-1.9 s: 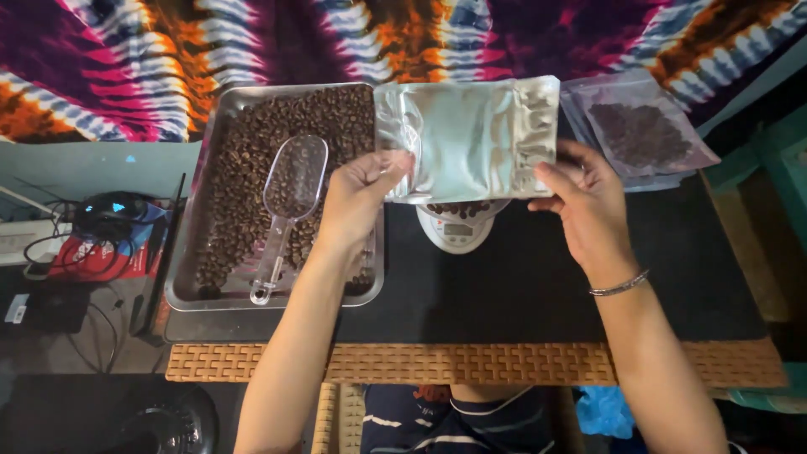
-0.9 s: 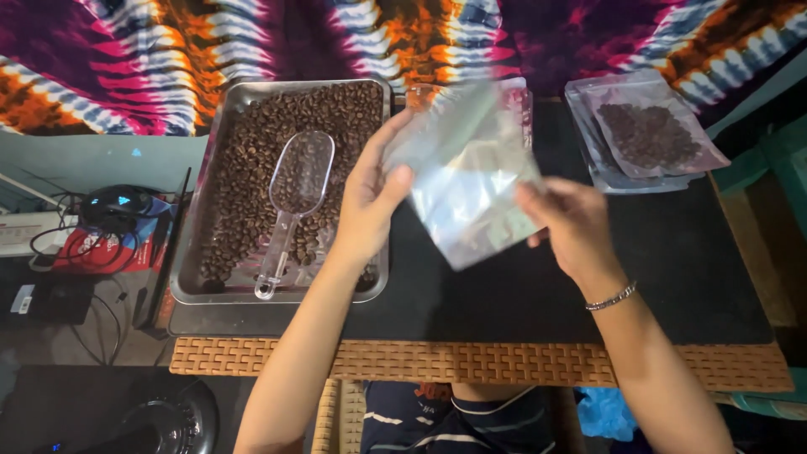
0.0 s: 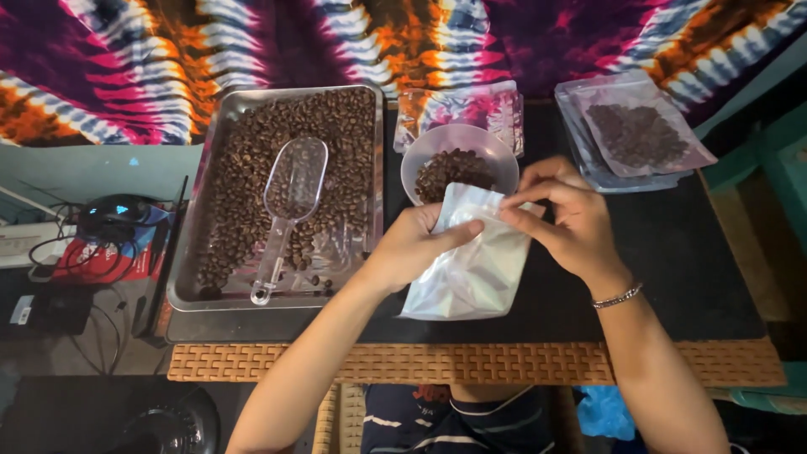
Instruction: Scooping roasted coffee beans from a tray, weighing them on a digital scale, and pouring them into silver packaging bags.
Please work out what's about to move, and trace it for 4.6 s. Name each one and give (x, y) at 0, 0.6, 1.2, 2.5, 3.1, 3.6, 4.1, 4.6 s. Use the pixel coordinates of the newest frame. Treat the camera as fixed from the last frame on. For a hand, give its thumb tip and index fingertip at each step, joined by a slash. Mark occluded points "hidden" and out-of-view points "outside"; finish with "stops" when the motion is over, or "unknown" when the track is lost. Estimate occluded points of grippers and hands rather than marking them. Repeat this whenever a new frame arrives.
silver zip pouch with clear front: (473, 255) (498, 232) (489, 263) (483, 282) (491, 288) (492, 296) (491, 292) (475, 266)
translucent plastic bowl: (459, 170) (459, 170) (459, 170) (459, 170) (459, 170) (459, 170) (481, 134) (492, 119)
left hand: (480, 226)/(477, 226) (489, 287)/(504, 267) (482, 246)/(489, 231) (450, 214)/(538, 237) (504, 238)/(532, 255) (487, 227)/(529, 250) (492, 230)/(530, 248) (445, 185)/(511, 209)
right hand: (503, 214)/(508, 200) (521, 172)/(522, 168) (527, 202)/(521, 196) (488, 205)/(562, 230) (506, 134)/(517, 129) (497, 166)/(498, 160) (533, 137)/(527, 127) (539, 117)/(537, 107)

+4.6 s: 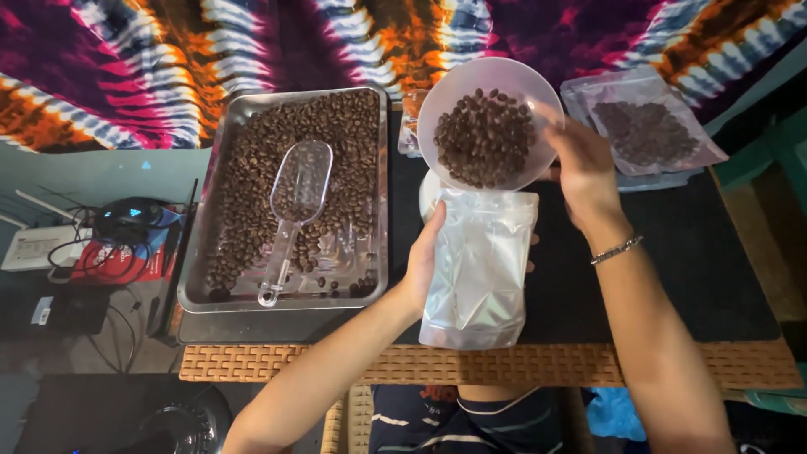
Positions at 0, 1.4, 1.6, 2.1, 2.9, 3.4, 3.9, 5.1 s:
translucent plastic bowl: (490, 126) (501, 133) (503, 130) (504, 134) (508, 137) (512, 133) (515, 134) (519, 135)
left hand: (448, 188)/(516, 211) (470, 200)/(487, 215) (462, 203)/(478, 217) (469, 197)/(490, 212) (460, 193)/(489, 205) (467, 197)/(493, 211) (466, 213)/(474, 219) (487, 246)/(488, 242)
right hand: (544, 117)/(542, 107) (560, 132)/(553, 99) (563, 133)/(559, 97) (566, 134)/(565, 94) (571, 131)/(569, 94) (573, 131)/(570, 96) (577, 132)/(575, 96) (581, 130)/(577, 97)

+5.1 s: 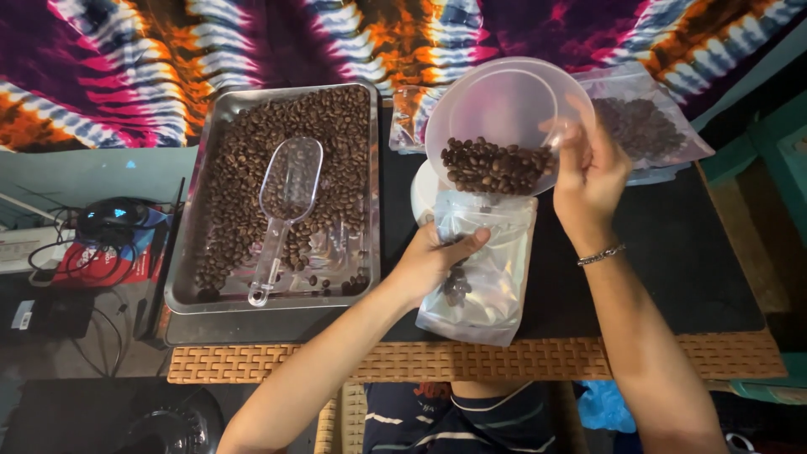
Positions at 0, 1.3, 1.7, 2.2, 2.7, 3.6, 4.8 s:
silver zip pouch with clear front: (479, 267) (473, 271) (470, 270) (468, 279) (472, 270) (448, 246) (459, 276)
translucent plastic bowl: (509, 129) (494, 132) (495, 129) (492, 128) (477, 143) (439, 174) (439, 174)
left hand: (479, 241)/(480, 237) (484, 218)/(484, 213) (487, 224)/(483, 218) (463, 181)/(485, 198) (448, 191)/(468, 207) (383, 164)/(420, 177) (438, 226)/(520, 243)
right hand: (571, 123)/(567, 90) (556, 131)/(546, 102) (560, 119)/(553, 91) (555, 127)/(541, 105) (511, 146)/(506, 138) (527, 131)/(528, 124) (467, 225)/(477, 227)

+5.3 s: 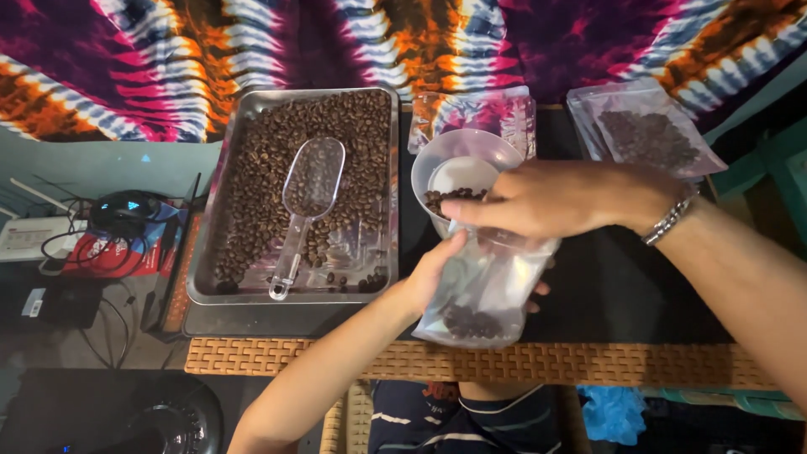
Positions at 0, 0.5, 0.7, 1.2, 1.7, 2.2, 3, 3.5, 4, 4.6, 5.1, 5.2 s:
translucent plastic bowl: (468, 175) (468, 175) (468, 175) (470, 173) (506, 121) (505, 121) (513, 129) (513, 132) (516, 135) stops
left hand: (467, 233)/(541, 255) (464, 227)/(546, 242) (453, 219)/(540, 229) (431, 201)/(539, 230) (431, 196)/(534, 221) (433, 195)/(531, 215) (431, 192)/(532, 212) (427, 190)/(530, 210) (427, 191)/(532, 214) (429, 190)/(533, 214) (429, 189)/(530, 207) (428, 190)/(530, 205)
right hand: (446, 216)/(543, 226) (448, 207)/(537, 252) (458, 154)/(483, 209) (498, 174)/(501, 190) (559, 125)/(548, 130) (570, 130)/(556, 116) (580, 132)/(568, 111) (587, 134)/(573, 112) (585, 133)/(579, 115) (588, 137)/(581, 116) (590, 146)/(585, 126) (593, 145)/(586, 127)

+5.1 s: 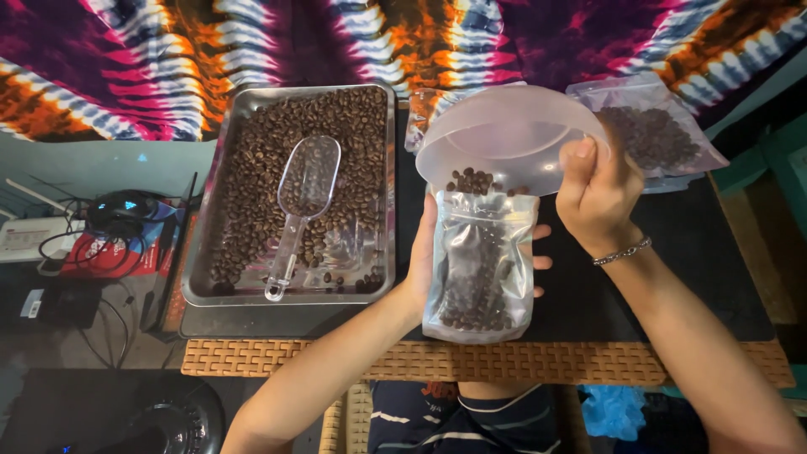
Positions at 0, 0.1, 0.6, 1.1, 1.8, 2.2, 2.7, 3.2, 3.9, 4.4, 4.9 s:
silver zip pouch with clear front: (480, 266) (481, 266) (481, 268) (480, 267) (418, 217) (440, 232) (459, 229) (483, 205) (471, 234) (470, 245) (468, 246)
translucent plastic bowl: (512, 141) (513, 142) (517, 150) (533, 93) (479, 175) stops
left hand: (425, 190)/(528, 207) (424, 191)/(528, 206) (424, 194)/(530, 212) (421, 196)/(534, 205) (376, 154)/(474, 161) (389, 162)/(466, 158) (391, 151)/(454, 148) (489, 211)/(475, 192) (443, 186)/(451, 197) (462, 203)/(450, 219) (468, 204)/(453, 215)
right hand: (589, 146)/(584, 125) (592, 144)/(584, 126) (601, 157)/(598, 118) (601, 111)/(591, 88) (517, 148)/(500, 173) (542, 149)/(522, 152) (472, 250)/(484, 232) (479, 220)/(499, 189) (492, 176)/(494, 186) (469, 191)/(484, 204) (468, 189)/(486, 204)

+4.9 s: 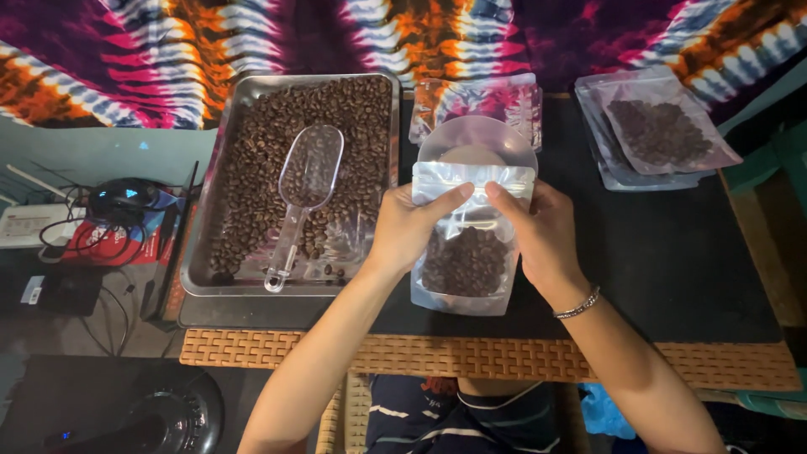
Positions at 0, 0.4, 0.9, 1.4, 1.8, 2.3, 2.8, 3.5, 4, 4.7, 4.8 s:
silver zip pouch with clear front: (469, 238) (472, 232) (476, 230) (474, 233) (477, 234) (474, 228) (476, 223) (497, 198) (625, 268) (660, 275) (655, 272)
left hand: (471, 195)/(455, 207) (458, 183)/(444, 213) (459, 178)/(449, 181) (468, 192)/(457, 192) (469, 195)/(460, 197) (440, 183)/(443, 186) (437, 172)/(444, 171) (479, 191)/(473, 188) (427, 167)/(447, 167) (425, 168)/(445, 164) (430, 172)/(447, 173)
right hand: (471, 180)/(489, 196) (478, 173)/(490, 185) (491, 171)/(499, 183) (473, 178)/(487, 184) (471, 184)/(489, 187) (510, 165)/(519, 195) (504, 167)/(507, 181) (536, 189)/(529, 179) (669, 254)/(660, 231) (647, 266)/(671, 230) (617, 273)/(648, 237)

